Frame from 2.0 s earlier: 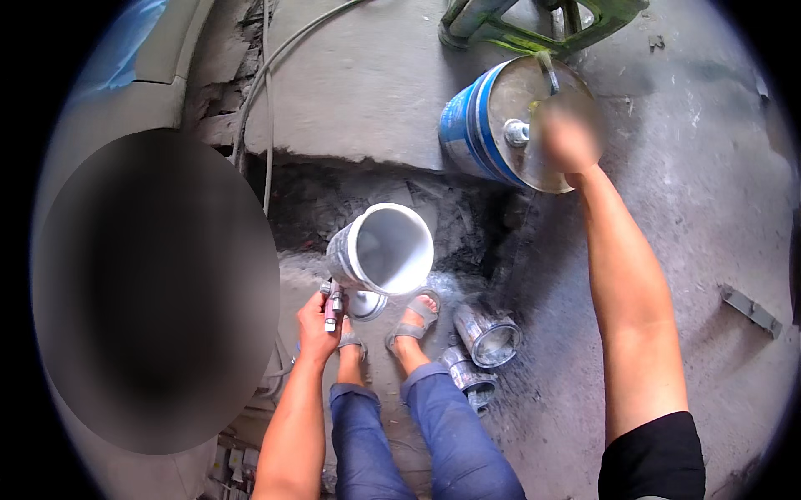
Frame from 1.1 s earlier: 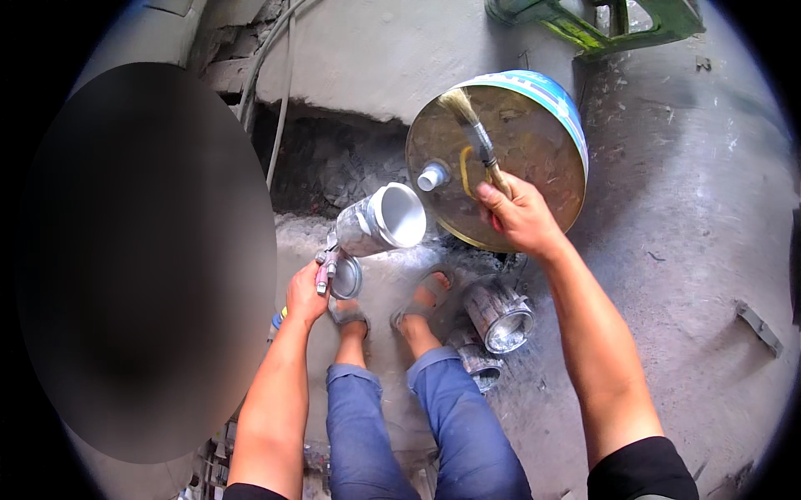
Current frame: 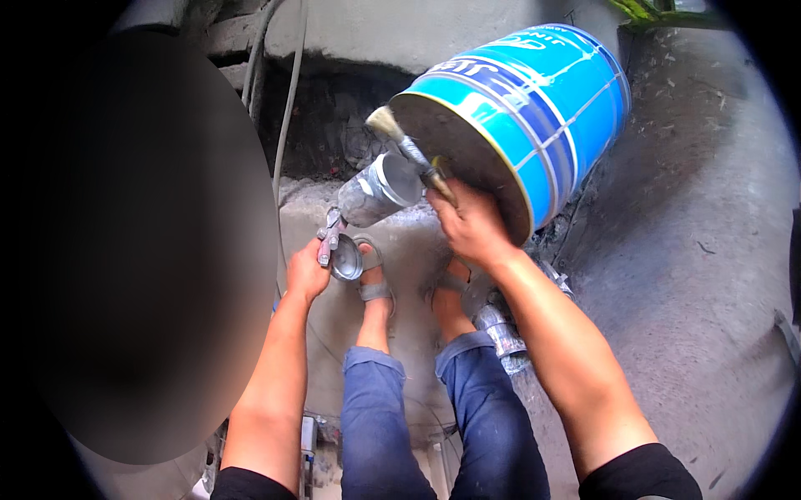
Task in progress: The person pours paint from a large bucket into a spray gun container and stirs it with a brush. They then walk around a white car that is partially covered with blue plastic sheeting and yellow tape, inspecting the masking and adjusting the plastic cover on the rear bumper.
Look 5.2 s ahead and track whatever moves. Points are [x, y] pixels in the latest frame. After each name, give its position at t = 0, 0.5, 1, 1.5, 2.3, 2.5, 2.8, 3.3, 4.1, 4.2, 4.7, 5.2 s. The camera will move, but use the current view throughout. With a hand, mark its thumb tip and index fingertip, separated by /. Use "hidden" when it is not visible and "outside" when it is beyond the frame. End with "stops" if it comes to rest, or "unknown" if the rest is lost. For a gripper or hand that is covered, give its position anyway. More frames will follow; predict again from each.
blue metal drum: [513, 125] [608, 102] [605, 93] [610, 86] [618, 88] stops
spray gun with paint cup: [369, 197] [416, 172] [382, 175] [342, 210] [345, 218] [338, 222] [342, 220] [345, 222] [359, 219] [376, 228] [405, 225] [463, 227]
wooden-handled paintbrush: [413, 155] [652, 71] [667, 70] [702, 69] [617, 55] [624, 55] [620, 67] [621, 65] [626, 55] [636, 46] [707, 161] [706, 214]
round grey cup lid: [345, 257] [384, 240] [390, 265] [391, 279] hidden hidden hidden hidden hidden hidden [382, 283] [423, 276]
left hand: [329, 256]/[323, 244] [360, 238]/[355, 225] [347, 250]/[341, 234] [335, 270]/[334, 257] [329, 275]/[324, 259] [323, 275]/[320, 264] [323, 275]/[323, 264] [328, 278]/[327, 266] [329, 280]/[326, 262] [331, 282]/[330, 260] [346, 280]/[342, 263] [385, 283]/[388, 261]
right hand: [433, 198]/[441, 197] [651, 113]/[650, 130] [669, 101]/[670, 116] [691, 94]/[680, 97] [653, 98]/[650, 73] [660, 104]/[650, 73] [665, 106]/[653, 77] [662, 103]/[658, 81] [663, 93]/[664, 74] [660, 90]/[664, 88] [748, 220]/[739, 230] [618, 325]/[620, 284]

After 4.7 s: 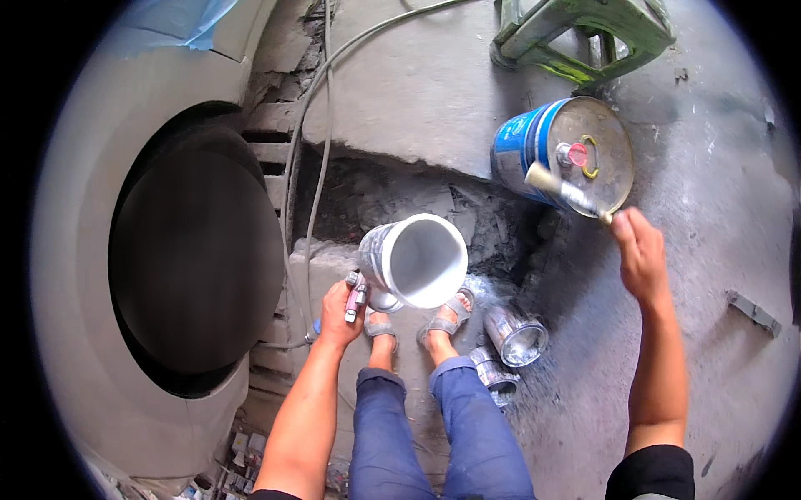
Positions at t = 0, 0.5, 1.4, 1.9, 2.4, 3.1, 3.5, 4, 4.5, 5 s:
spray gun with paint cup: [400, 265] [438, 267] [448, 278] [447, 282] [449, 275] [455, 272] [456, 274] [461, 281] [451, 248] [453, 234]
wooden-handled paintbrush: [573, 194] [568, 226] [552, 293] [533, 295] [538, 293] [547, 291] [548, 311] [559, 273] [609, 247] [542, 276]
round grey cup lid: [386, 301] [412, 299] [412, 305] [412, 308] [415, 304] [420, 309] [423, 314] [423, 315] [417, 296] [421, 300]
left hand: [363, 298]/[361, 286] [387, 302]/[390, 288] [390, 306]/[392, 296] [391, 311]/[392, 297] [393, 307]/[395, 294] [397, 305]/[403, 293] [401, 308]/[407, 293] [404, 309]/[407, 297] [396, 294]/[399, 281] [407, 289]/[401, 281]
right hand: [614, 219]/[618, 230] [514, 300]/[505, 274] [580, 319]/[583, 311] [566, 313]/[568, 304] [507, 301]/[515, 298] [585, 300]/[579, 293] [592, 311]/[597, 306] [598, 293]/[610, 292] [628, 272]/[627, 262] [537, 293]/[552, 285]

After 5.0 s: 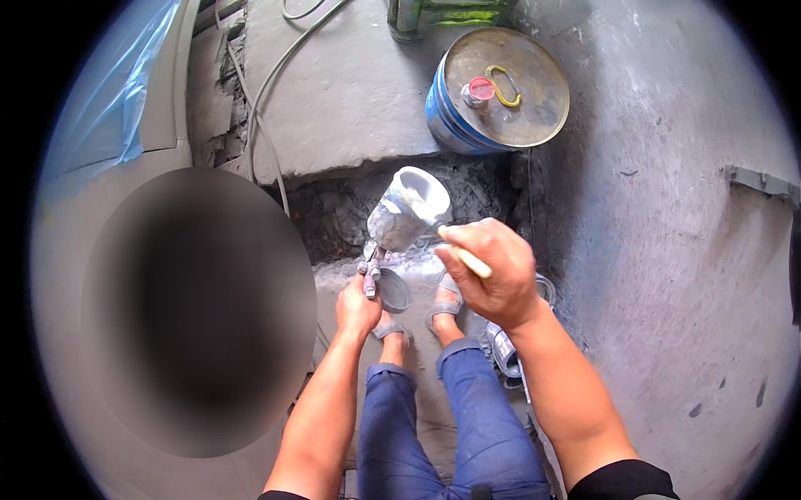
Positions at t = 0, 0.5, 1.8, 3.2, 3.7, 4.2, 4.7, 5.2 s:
spray gun with paint cup: [400, 219] [398, 224] [473, 281] [456, 282] [436, 265] [436, 301] [384, 277] [321, 247]
wooden-handled paintbrush: [444, 231] [496, 243] [549, 303] [562, 249] [575, 269] [570, 209] [543, 115] [567, 132]
round grey cup lid: [392, 291] [397, 307] [433, 321] [434, 330] [423, 340] [420, 346] [425, 327] [405, 322]
left hand: [373, 285]/[368, 280] [376, 296]/[371, 297] [418, 317]/[412, 310] [413, 320]/[408, 315] [408, 324]/[400, 324] [399, 331]/[399, 323] [381, 318]/[383, 308] [367, 312]/[367, 308]
right hand: [448, 252]/[458, 237] [500, 254]/[506, 246] [542, 313]/[552, 302] [605, 236]/[597, 241] [609, 263]/[601, 263] [596, 236]/[590, 228] [556, 138]/[558, 131] [596, 167]/[595, 162]

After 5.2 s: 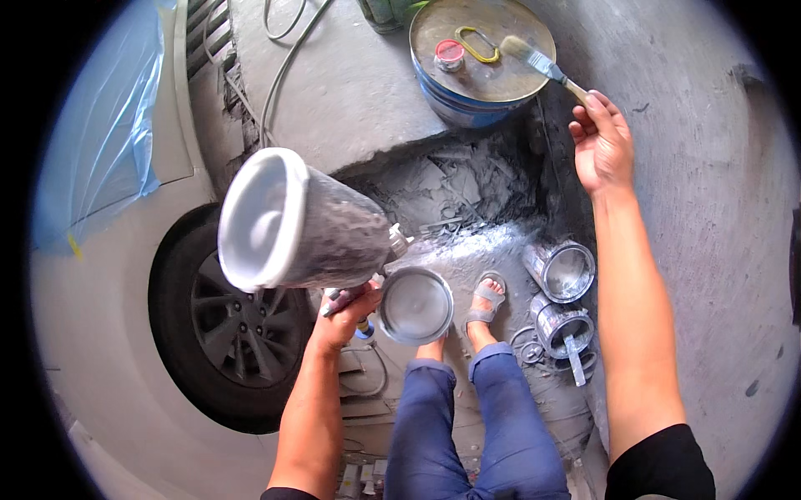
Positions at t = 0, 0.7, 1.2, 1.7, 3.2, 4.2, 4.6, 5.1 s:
spray gun with paint cup: [319, 237] [189, 214] [187, 211] [165, 218] [151, 230] [145, 242] [149, 241] [153, 249]
wooden-handled paintbrush: [551, 70] [492, 247] [511, 250] [472, 215] [499, 273] [497, 352] [512, 329] [513, 302]
round grey cup lid: [414, 305] [344, 325] [344, 339] [326, 379] [307, 380] [302, 379] [299, 377] [299, 386]
metal spray nozzle cap: [397, 241] [306, 228] [312, 235] [299, 263] [277, 267] [262, 265] [263, 264] [265, 276]
left hand: [373, 297]/[373, 294] [296, 301]/[301, 296] [299, 310]/[303, 306] [293, 320]/[308, 286] [265, 336]/[278, 267] [266, 338]/[283, 264] [265, 339]/[283, 274] [259, 346]/[282, 289]
right hand: [594, 101]/[593, 97] [517, 248]/[509, 238] [536, 236]/[525, 226] [511, 177]/[504, 174] [513, 215]/[509, 209] [484, 310]/[511, 287] [479, 310]/[509, 293] [512, 259]/[513, 249]

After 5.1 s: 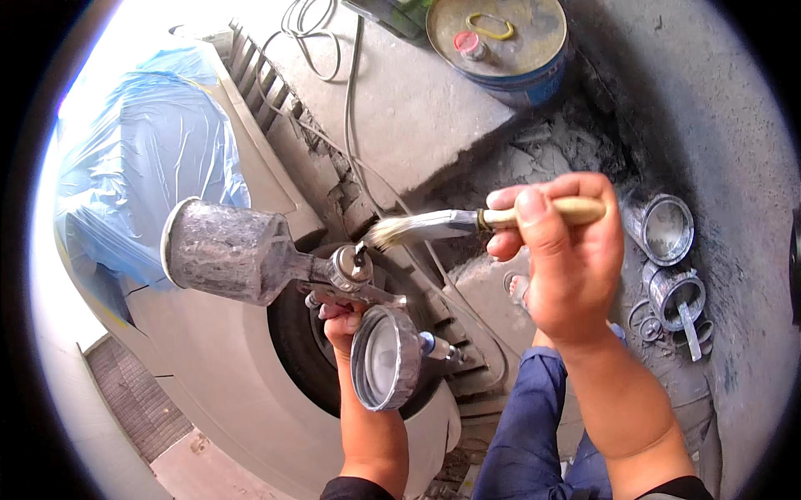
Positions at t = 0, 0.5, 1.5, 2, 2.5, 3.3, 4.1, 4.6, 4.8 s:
spray gun with paint cup: [255, 256] [254, 250] [270, 241] [334, 256] [384, 260] [430, 249] [510, 323] [590, 422] [583, 450]
wooden-handled paintbrush: [481, 220] [450, 241] [465, 207] [567, 131] [526, 14] stops
round grey cup lid: [386, 357] [381, 377] [418, 317] [452, 284] [470, 262] [536, 59] [517, 51] [505, 47] [505, 47]
metal spray nozzle cap: [352, 266] [355, 277] [374, 234] [412, 229] hidden hidden hidden hidden hidden
left hand: [350, 324]/[368, 275] [353, 328]/[394, 303] [376, 296]/[381, 289] [411, 287]/[413, 291] [443, 280]/[443, 280] [461, 284]/[457, 279] [523, 327]/[509, 331] [521, 471]/[510, 463] [517, 495]/[509, 483]
right hand: [524, 197]/[533, 190] [495, 167]/[491, 168] [507, 187]/[516, 182] [578, 132]/[586, 130] [536, 184]/[530, 188] [574, 74]/[567, 78] [510, 238]/[509, 262] [505, 426]/[520, 432] [544, 414]/[535, 405]

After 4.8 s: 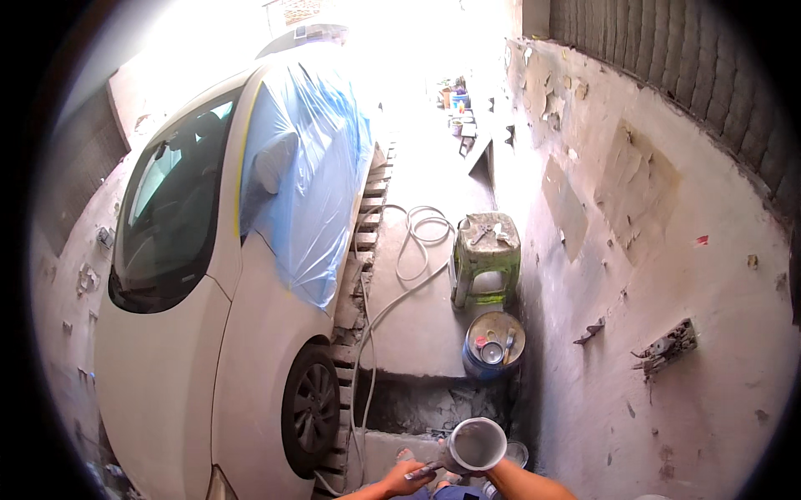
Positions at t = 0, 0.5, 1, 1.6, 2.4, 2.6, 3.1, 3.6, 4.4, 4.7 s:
spray gun with paint cup: [469, 450] [468, 454] [445, 434] [437, 437] [443, 454] [440, 456] [437, 446] [446, 433] [430, 418] [426, 417]
metal spray nozzle cap: hidden hidden hidden hidden hidden hidden [508, 427] [509, 434] [466, 425] [447, 419]
left hand: [434, 477]/[428, 475] [427, 491]/[421, 489] [429, 486]/[424, 488] [418, 485]/[416, 484] [412, 493]/[408, 494] [410, 492]/[410, 491] [405, 476]/[398, 479] [409, 463]/[398, 466] [397, 451]/[387, 456] [393, 449]/[383, 453]
right hand: [449, 453]/[443, 453] [446, 471]/[442, 460] [442, 459]/[439, 454] [447, 461]/[437, 462] [445, 471]/[435, 465] [444, 478]/[436, 473] [507, 446]/[518, 417] [508, 451]/[520, 426] [466, 451]/[479, 416] [448, 443]/[455, 406]

